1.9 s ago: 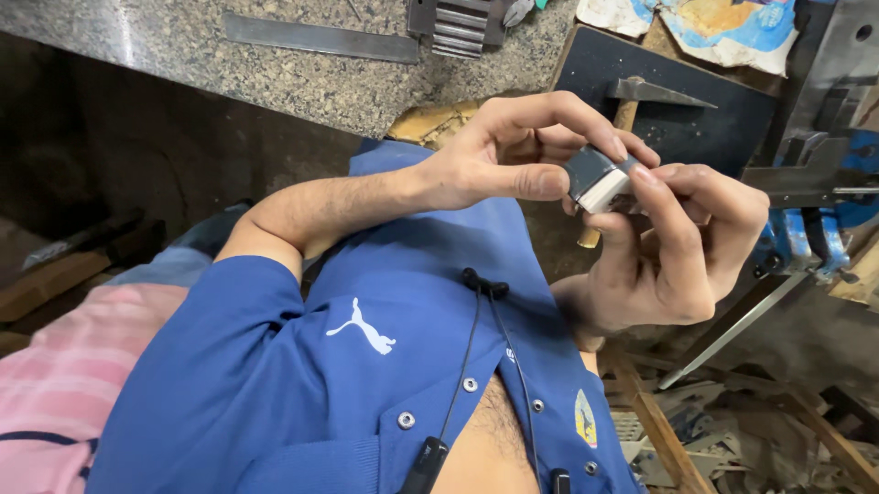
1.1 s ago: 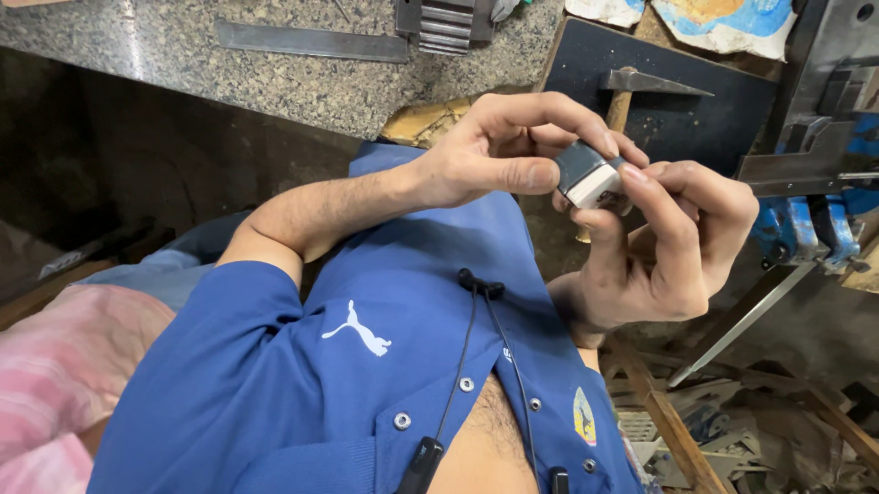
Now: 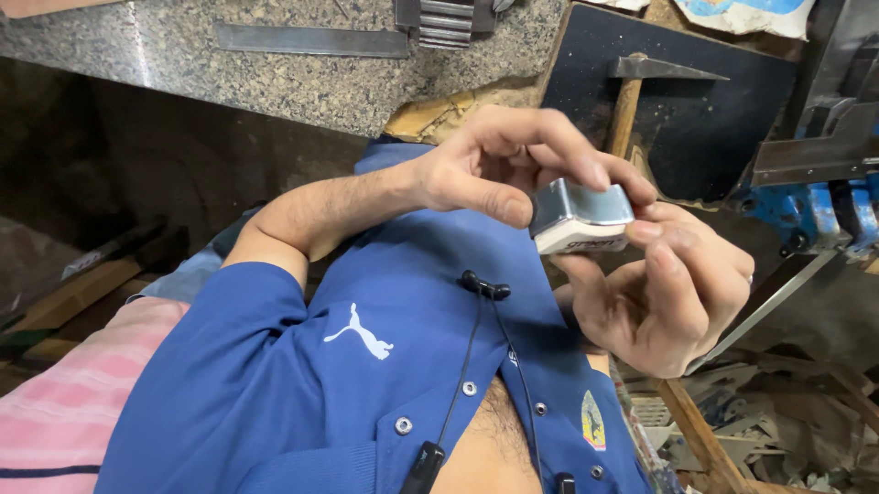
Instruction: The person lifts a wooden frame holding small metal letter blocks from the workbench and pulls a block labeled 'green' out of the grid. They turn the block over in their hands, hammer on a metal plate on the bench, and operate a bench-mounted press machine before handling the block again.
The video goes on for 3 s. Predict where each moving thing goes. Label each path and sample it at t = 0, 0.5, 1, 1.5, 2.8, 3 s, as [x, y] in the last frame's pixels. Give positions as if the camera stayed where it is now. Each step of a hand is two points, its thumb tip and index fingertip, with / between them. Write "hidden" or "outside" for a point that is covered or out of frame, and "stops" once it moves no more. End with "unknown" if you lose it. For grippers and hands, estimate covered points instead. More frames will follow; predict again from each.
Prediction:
bent sheet-metal cutter frame: [580, 206] [585, 211] [592, 211] [596, 211] [601, 131] [609, 123]
white block labeled 'green': [582, 239] [586, 243] [595, 242] [598, 243] [663, 121] [646, 132]
left hand: [519, 218]/[581, 183] [524, 218]/[547, 192] [533, 217]/[549, 202] [536, 218]/[558, 203] [553, 151]/[562, 140] [560, 153]/[572, 143]
right hand: [555, 248]/[658, 240] [559, 250]/[739, 291] [560, 254]/[753, 297] [563, 253]/[755, 295] [659, 125]/[680, 126] [638, 129]/[658, 127]

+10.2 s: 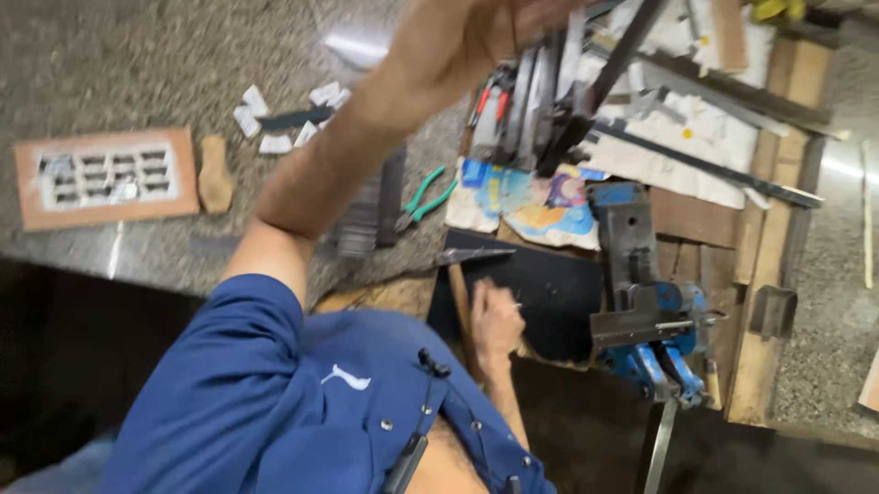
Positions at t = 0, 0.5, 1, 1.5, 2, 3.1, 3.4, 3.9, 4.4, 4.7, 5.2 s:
bent sheet-metal cutter frame: hidden [448, 201] [430, 284] [447, 284] [444, 288] [433, 286] [432, 295] [410, 278] [399, 302] [381, 301] [378, 300]
white block labeled 'green': [481, 300] [479, 298] [475, 318] [508, 315] [446, 312] [439, 304] [436, 313] [485, 297] stops
left hand: outside [393, 192]/[430, 194] [387, 275]/[401, 287] [408, 270]/[422, 283] [407, 288]/[419, 305] [405, 281]/[433, 282] [403, 290]/[430, 289] [386, 265]/[405, 271] [405, 284]/[403, 283] [386, 286]/[389, 285] [376, 288]/[380, 277]
right hand: [480, 285]/[484, 285] [476, 303]/[486, 287] [457, 323]/[504, 298] [473, 317]/[526, 291] [436, 314]/[455, 300] [431, 316]/[453, 300] [429, 324]/[449, 307] [475, 299]/[488, 296] [414, 315]/[434, 285] [422, 324]/[459, 274] [380, 315]/[395, 292]

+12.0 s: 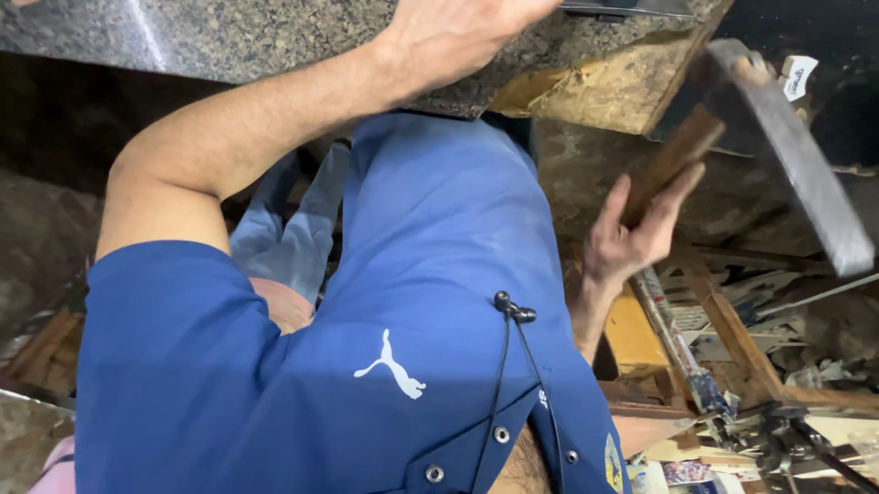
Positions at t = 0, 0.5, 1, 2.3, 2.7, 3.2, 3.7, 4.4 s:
bent sheet-metal cutter frame: hidden hidden hidden [486, 7] [584, 72] [744, 170] [790, 180] [764, 224]
white block labeled 'green': [797, 77] [797, 77] [797, 77] hidden [803, 74] [810, 212] [846, 236] [800, 263]
wooden-handled hammer: [707, 123] [695, 138] [738, 64] [752, 48] stops
right hand: [632, 183]/[699, 181] [624, 178]/[686, 173] [687, 117]/[749, 84] [752, 58]/[783, 33] [790, 72]/[830, 56] [774, 212]/[838, 173] [795, 223]/outside [751, 248]/[844, 241]

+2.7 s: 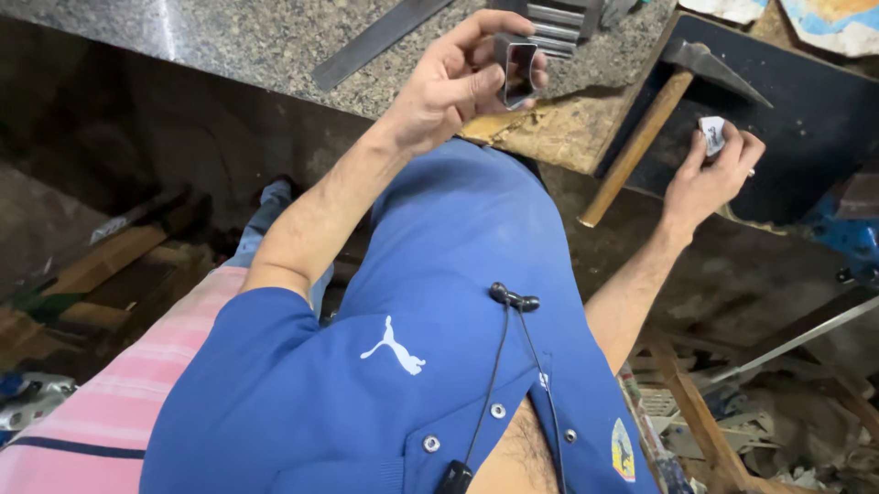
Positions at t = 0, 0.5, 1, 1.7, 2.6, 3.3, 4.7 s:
bent sheet-metal cutter frame: [514, 71] [620, 132] [652, 139] [637, 177] [627, 211] [644, 214] [635, 214]
white block labeled 'green': [711, 134] [678, 178] [701, 192] [662, 204] [646, 237] [645, 237] [642, 243]
left hand: [500, 77]/[522, 30] [601, 153]/[630, 80] [633, 158]/[682, 85] [628, 210]/[665, 157] [607, 242]/[638, 206] [598, 219]/[632, 197] [586, 216]/[617, 200]
right hand: [703, 135]/[732, 123] [656, 185]/[701, 155] [670, 192]/[730, 169] [636, 208]/[695, 189] [647, 225]/[685, 219] [632, 231]/[683, 229] [621, 239]/[699, 241]

